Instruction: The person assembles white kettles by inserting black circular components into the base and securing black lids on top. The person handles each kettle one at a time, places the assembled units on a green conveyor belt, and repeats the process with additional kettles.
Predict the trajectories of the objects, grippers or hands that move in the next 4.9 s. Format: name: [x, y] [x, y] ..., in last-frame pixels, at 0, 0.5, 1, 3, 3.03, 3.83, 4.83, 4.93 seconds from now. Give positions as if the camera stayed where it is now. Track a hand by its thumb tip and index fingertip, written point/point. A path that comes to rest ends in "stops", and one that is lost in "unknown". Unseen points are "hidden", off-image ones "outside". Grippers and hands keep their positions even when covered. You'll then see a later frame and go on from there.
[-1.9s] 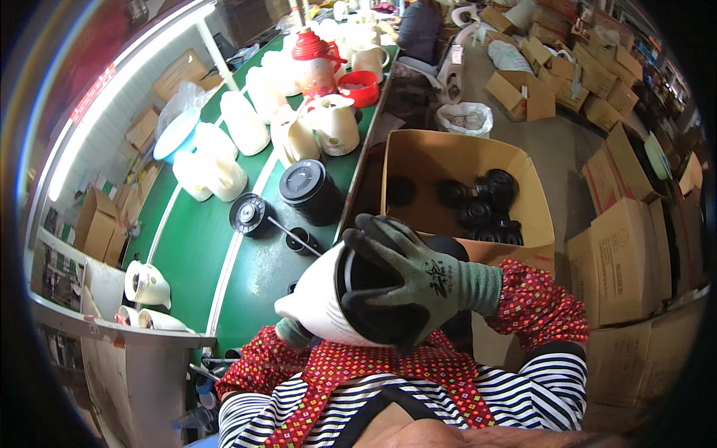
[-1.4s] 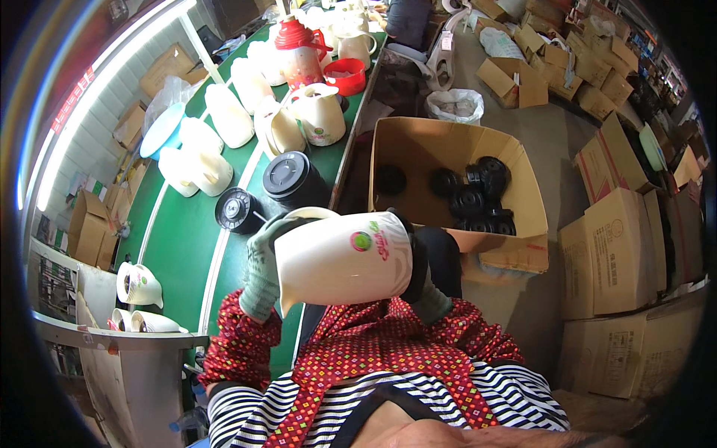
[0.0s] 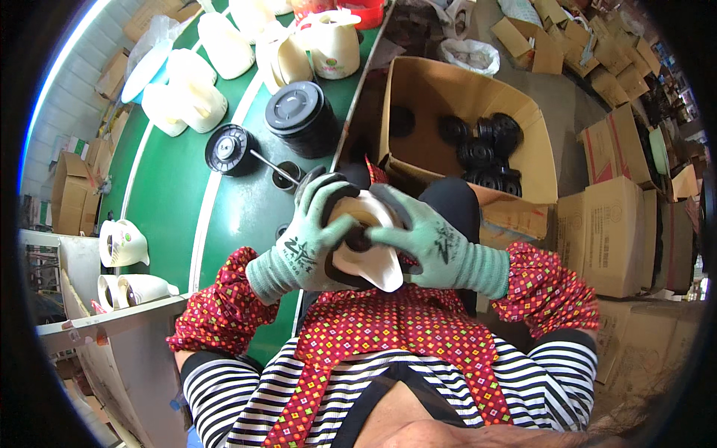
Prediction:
white kettle: [364, 237] [418, 211] [405, 237] [404, 184] [404, 184] [398, 223] [171, 139] [177, 140]
black round kettle base: hidden [478, 187] [410, 194] [401, 165] [401, 165] [407, 182] hidden hidden
metal socket wrench with crossbar: [287, 175] [287, 175] [286, 183] [410, 162] [408, 164] [280, 202] stops
left hand: [356, 277]/[358, 224] [377, 280]/[354, 214] [282, 204]/[284, 173] [401, 145]/[408, 134] [402, 145]/[409, 139] [270, 217]/[260, 215] [176, 152]/[179, 158] [182, 151]/[180, 159]
right hand: [394, 273]/[371, 235] [465, 172]/[461, 167] [403, 193]/[399, 183] [408, 181]/[424, 147] [404, 182]/[422, 149] [418, 203]/[427, 181] [316, 217]/[308, 199] [315, 218]/[307, 200]

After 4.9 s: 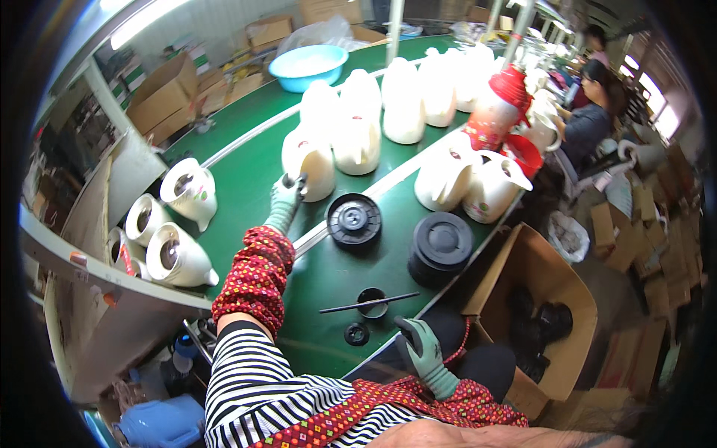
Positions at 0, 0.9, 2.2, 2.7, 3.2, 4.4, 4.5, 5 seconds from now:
white kettle: [188, 193] [255, 227] [359, 338] [386, 341] [444, 367] [454, 367] [448, 373] [441, 411]
black round kettle base: [443, 240] [443, 240] [439, 237] [445, 333] [499, 376] hidden hidden [487, 428]
left hand: [304, 175]/[295, 179] [254, 256]/[244, 238] [353, 337]/[362, 320] [380, 340]/[389, 325] [410, 339]/[415, 326] [427, 336]/[442, 318] [420, 343]/[440, 323] [442, 378]/[460, 359]
right hand: [397, 341]/[399, 322] [369, 310]/[383, 266] [408, 250]/[431, 210] [431, 359]/[455, 293] [499, 362]/[491, 331] [481, 356]/[477, 329] [481, 361]/[466, 333] outside/[470, 438]

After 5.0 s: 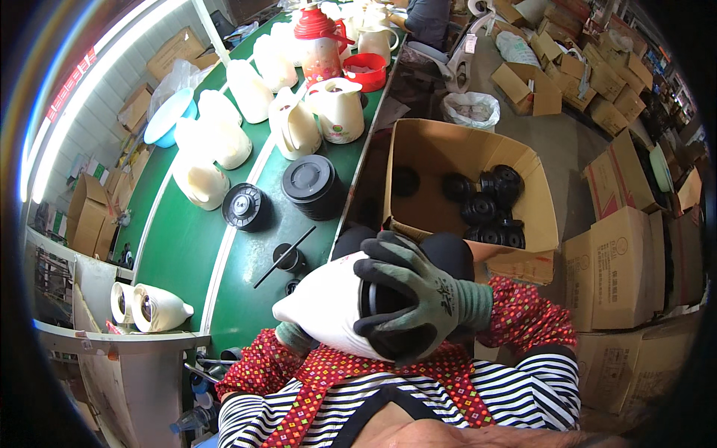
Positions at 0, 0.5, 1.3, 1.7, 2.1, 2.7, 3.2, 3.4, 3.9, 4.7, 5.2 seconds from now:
white kettle: [334, 305] [354, 266] [354, 275] [362, 270] [360, 267] [408, 286] [401, 284] [402, 270] stops
black round kettle base: [387, 302] [426, 268] hidden hidden hidden [431, 248] [401, 250] [403, 234] stops
metal socket wrench with crossbar: [288, 258] [288, 258] [288, 258] [288, 258] [288, 258] [288, 257] [309, 259] [354, 220] [372, 230] [400, 247] [393, 237]
left hand: [330, 277]/[362, 257] [319, 250]/[317, 227] [339, 311]/[353, 274] [350, 311]/[356, 267] [341, 304]/[351, 266] [304, 292]/[286, 254] [289, 276]/[292, 258] [318, 253]/[329, 229] [440, 224]/[457, 200] [383, 218]/[386, 212] [371, 209]/[376, 200]
right hand: [395, 354]/[359, 318] [402, 262]/[404, 229] [370, 313]/[358, 277] [377, 304]/[364, 261] [402, 274]/[400, 256] [424, 249]/[422, 233] [411, 260]/[399, 247] [405, 225]/[388, 193] [406, 222]/[395, 216] [415, 246]/[412, 215] [399, 246]/[406, 213]

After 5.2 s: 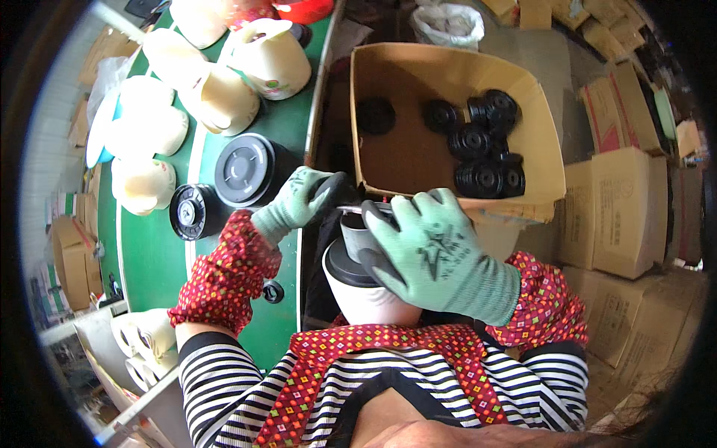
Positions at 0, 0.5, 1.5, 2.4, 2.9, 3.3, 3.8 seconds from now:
white kettle: [370, 291] [379, 286] [123, 222] [129, 198] stops
white kettle: [155, 333] [155, 333] [155, 333] [150, 325] [185, 314] [286, 285] [241, 321]
black round kettle base: [353, 263] [378, 247] hidden hidden hidden hidden hidden
metal socket wrench with crossbar: [364, 227] [265, 250] [243, 263] stops
left hand: [331, 189]/[336, 174] [255, 267]/[250, 272] [131, 230]/[136, 232] [165, 317]/[155, 325] [221, 337]/[197, 321] [237, 297]/[205, 259] [253, 330]/[240, 287]
right hand: [370, 261]/[374, 209] [390, 262]/[398, 232] [297, 277]/[283, 261] [291, 281]/[277, 267] [205, 276]/[213, 231] [341, 254]/[323, 235] [248, 219]/[239, 164]

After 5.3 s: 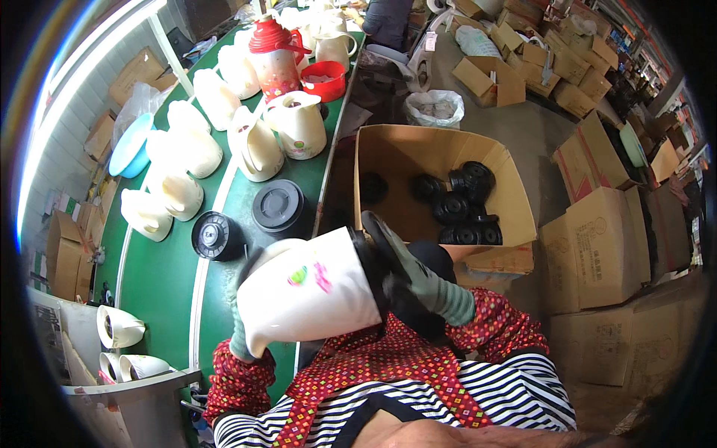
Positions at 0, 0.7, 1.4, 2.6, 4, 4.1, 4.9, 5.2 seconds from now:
white kettle: [310, 289] [329, 289] [307, 329] [353, 290] [385, 297] [384, 302] [379, 270] [379, 270]
black round kettle base: [373, 274] [405, 276] [361, 320] hidden [402, 253] [394, 258] [379, 237] [379, 237]
metal socket wrench with crossbar: [253, 288] [253, 288] [253, 288] [253, 288] [253, 288] [254, 289] [326, 225] [373, 234]
left hand: [286, 284]/[280, 252] [288, 276]/[277, 240] [295, 296]/[334, 267] [333, 333]/[344, 278] [282, 315]/[241, 284] [277, 316]/[238, 285] [308, 257]/[306, 232] [360, 230]/[365, 201]
right hand: [378, 287]/[361, 232] [377, 269]/[367, 230] [387, 366]/[332, 335] [376, 324]/[355, 281] [396, 256]/[403, 246] [387, 264]/[396, 252] [366, 229]/[346, 202] [366, 227]/[361, 225]

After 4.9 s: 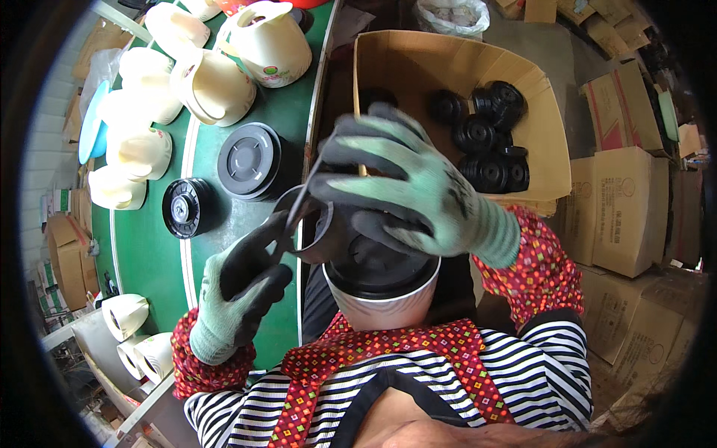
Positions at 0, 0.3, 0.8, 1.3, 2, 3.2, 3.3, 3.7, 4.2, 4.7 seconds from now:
white kettle: [383, 293] [383, 293] [383, 293] [383, 293] [374, 299] [133, 228] stops
white kettle: [124, 315] [124, 315] [124, 315] [124, 315] [124, 315] [124, 315] [124, 315] [121, 302] [135, 303] [230, 323]
metal socket wrench with crossbar: [305, 222] [383, 225] [379, 228] [377, 229] [277, 234] [256, 253] [256, 253] [256, 253] [256, 253] hidden
left hand: [285, 271]/[280, 222] [355, 254]/[363, 186] [411, 257]/[433, 171] [349, 195]/[363, 170] [260, 240]/[255, 228] [138, 228]/[147, 236] [138, 233]/[140, 245] [132, 296]/[124, 304] [152, 303]/[140, 303] [224, 346]/[198, 329]
right hand: [367, 220]/[332, 186] [368, 205]/[361, 196] [370, 216]/[359, 204] [390, 267]/[386, 204] [394, 300]/[394, 242] [295, 252]/[291, 245] [297, 253]/[293, 248] [294, 253]/[290, 250] [239, 282]/[231, 260] [248, 282]/[242, 262]

